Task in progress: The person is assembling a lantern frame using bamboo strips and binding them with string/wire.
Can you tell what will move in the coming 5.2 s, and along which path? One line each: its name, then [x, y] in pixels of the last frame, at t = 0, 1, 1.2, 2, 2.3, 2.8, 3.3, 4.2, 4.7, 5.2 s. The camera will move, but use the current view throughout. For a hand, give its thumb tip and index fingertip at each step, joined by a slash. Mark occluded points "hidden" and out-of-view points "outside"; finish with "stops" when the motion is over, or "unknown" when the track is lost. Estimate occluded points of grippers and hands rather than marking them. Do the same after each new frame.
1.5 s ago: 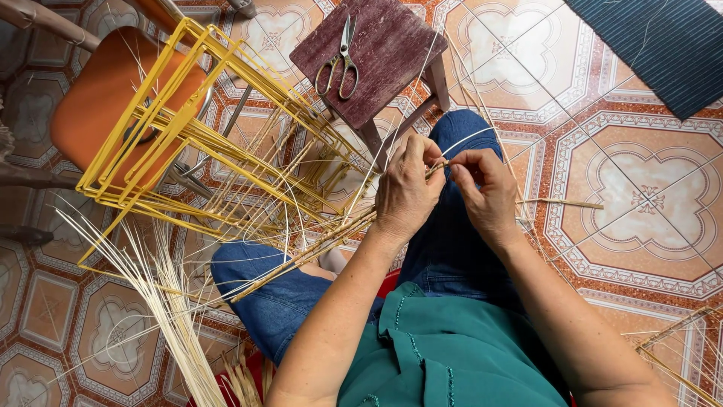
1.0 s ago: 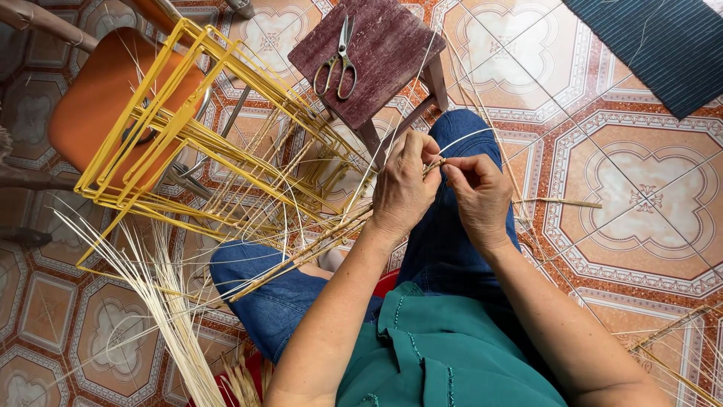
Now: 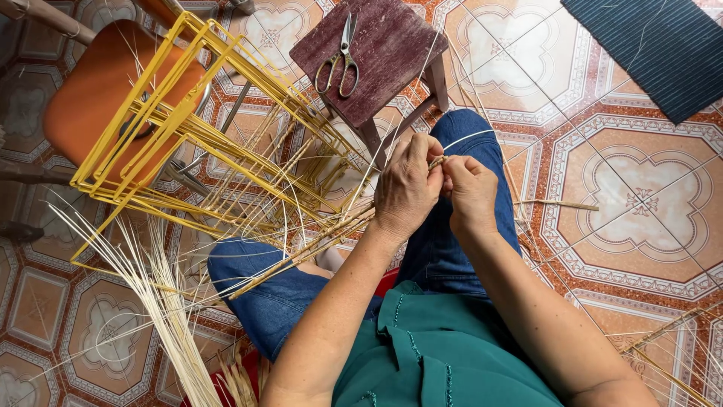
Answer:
yellow rectangular frame with bamboo strips tied on: [345, 228] [344, 228] [343, 228] [342, 234] [337, 231] [344, 231] [354, 234] [354, 244] [377, 259] [358, 221]
left hand: [439, 165]/[433, 149] [439, 166]/[439, 131] [438, 169]/[438, 127] [435, 164]/[431, 130] [434, 143]/[431, 147] [351, 138]/[354, 143] [324, 264]/[323, 238] [277, 310]/[264, 335] [236, 363]/[279, 349] [236, 314]/[261, 303]
right hand: [448, 160]/[445, 167] [453, 162]/[455, 157] [454, 159]/[460, 157] [455, 162]/[460, 160] [473, 145]/[459, 149] [420, 171]/[439, 189] [434, 216]/[436, 232] [381, 245]/[392, 248] unknown

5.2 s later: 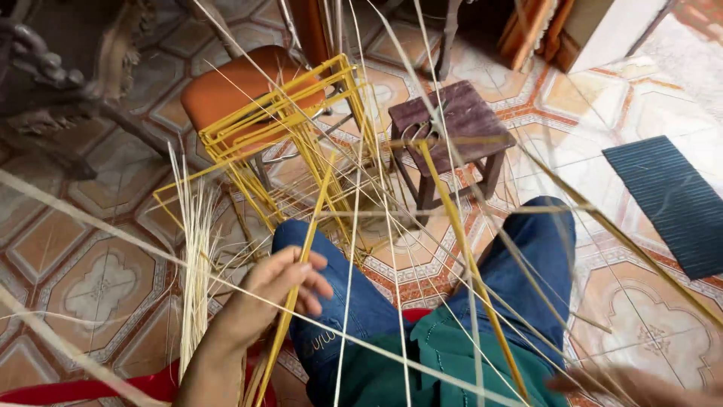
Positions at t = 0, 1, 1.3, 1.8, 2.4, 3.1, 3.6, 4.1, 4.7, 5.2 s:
yellow rectangular frame with bamboo strips tied on: [454, 215] [413, 198] [417, 196] [416, 192] [413, 196] [413, 195] [416, 190] stops
left hand: [307, 263]/[322, 266] [299, 404]/[306, 406] [408, 337]/[412, 329] [454, 317]/[453, 312] [480, 318]/[467, 310] [487, 273]/[482, 274] [467, 296]/[460, 289] [481, 283]/[483, 281] [447, 312]/[432, 310] [469, 275]/[463, 267]
right hand: [522, 371]/[495, 331] [515, 342]/[499, 327] [515, 342]/[514, 336] [513, 339]/[511, 332] [519, 288]/[502, 265] [554, 205]/[545, 177] [496, 301]/[495, 307] [482, 322]/[477, 317] [495, 292]/[488, 296] [482, 297]/[481, 303]

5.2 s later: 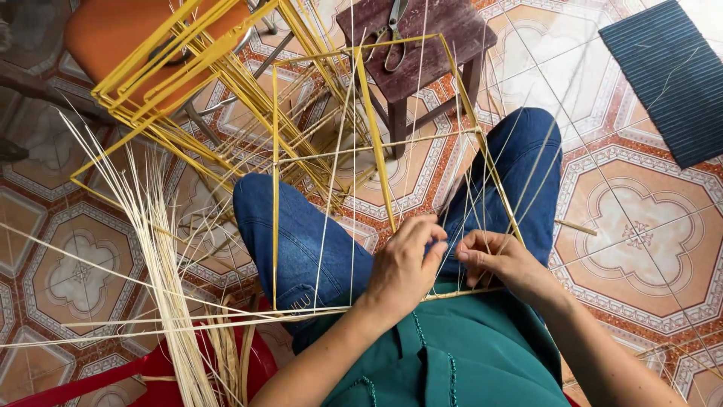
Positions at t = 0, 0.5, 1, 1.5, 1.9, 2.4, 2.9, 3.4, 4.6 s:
left hand: [441, 240]/[435, 231] [426, 210]/[423, 197] [451, 206]/[449, 203] [466, 203]/[462, 200] [374, 301]/[367, 290] [368, 288]/[376, 281] [385, 295]/[401, 279] [401, 246]/[401, 237] [362, 179]/[369, 181]
right hand: [461, 253]/[461, 259] [451, 228]/[454, 238] [458, 222]/[461, 229] [447, 258]/[451, 263] [450, 261]/[450, 265] [441, 287]/[445, 287] [448, 243]/[441, 246] [425, 197]/[428, 207] [406, 159]/[404, 166]

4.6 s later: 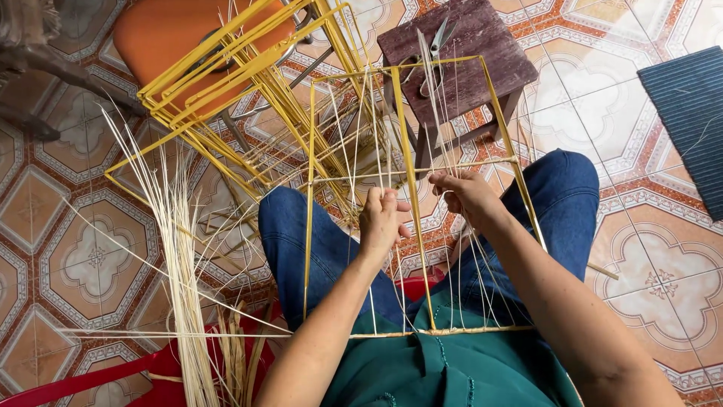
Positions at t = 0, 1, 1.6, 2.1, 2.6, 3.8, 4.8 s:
left hand: [390, 191]/[396, 193] [331, 256]/[353, 282] [307, 291]/[335, 301] [342, 292]/[364, 273] [308, 286]/[324, 263] [394, 181]/[412, 190] [399, 171]/[418, 180]
right hand: [435, 175]/[432, 182] [475, 207]/[463, 217] [454, 287]/[447, 289] [455, 308]/[447, 311] [455, 324]/[442, 325] [456, 329]/[453, 326] [542, 318]/[552, 300]

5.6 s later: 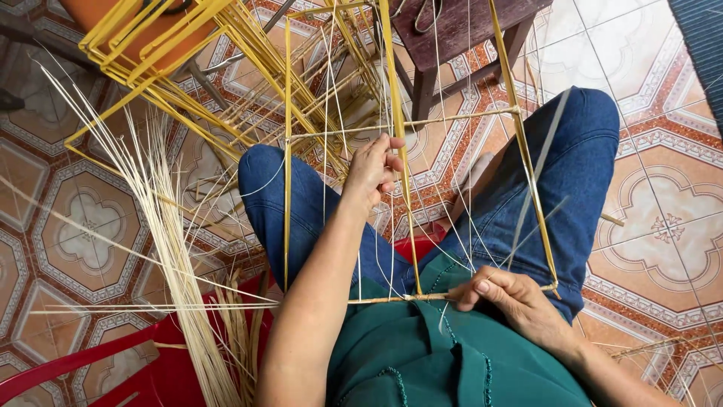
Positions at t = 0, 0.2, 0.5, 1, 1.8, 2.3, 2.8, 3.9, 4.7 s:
left hand: [383, 136]/[401, 145] [380, 137]/[398, 148] [353, 132]/[371, 145] [364, 134]/[382, 151] [375, 129]/[389, 141] [379, 129]/[393, 140] [383, 154]/[398, 153] [431, 163]/[449, 180] [329, 285]/[327, 286]
right hand: [480, 284]/[469, 305] [480, 283]/[470, 304] [485, 275]/[473, 287] [499, 263]/[483, 279] [507, 261]/[489, 278] [505, 264]/[486, 280] [521, 228]/[496, 234] [407, 282]/[422, 263] [432, 256]/[410, 250]

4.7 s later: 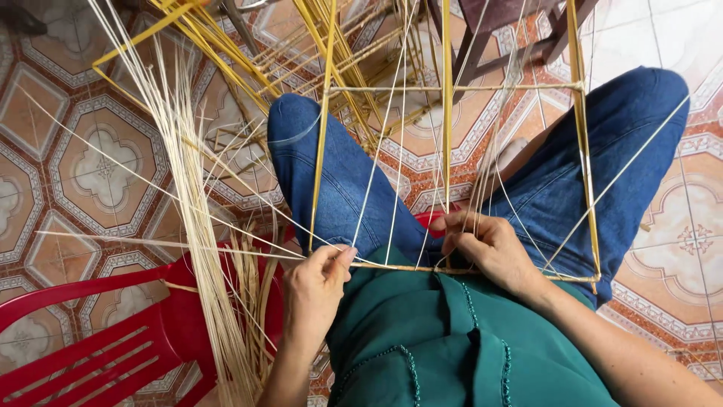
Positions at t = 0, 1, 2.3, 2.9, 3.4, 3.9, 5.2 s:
left hand: [352, 253]/[349, 254] [429, 234]/[429, 224] [425, 203]/[425, 198] [349, 218]/[367, 218] [378, 263]/[381, 253] [400, 233]/[397, 216] [405, 242]/[420, 235]
right hand: [461, 238]/[438, 229] [460, 222]/[444, 197] [442, 249]/[425, 228] [440, 243]/[433, 262] [458, 231]/[453, 251] [450, 173]/[441, 165] [554, 215]/[546, 227]

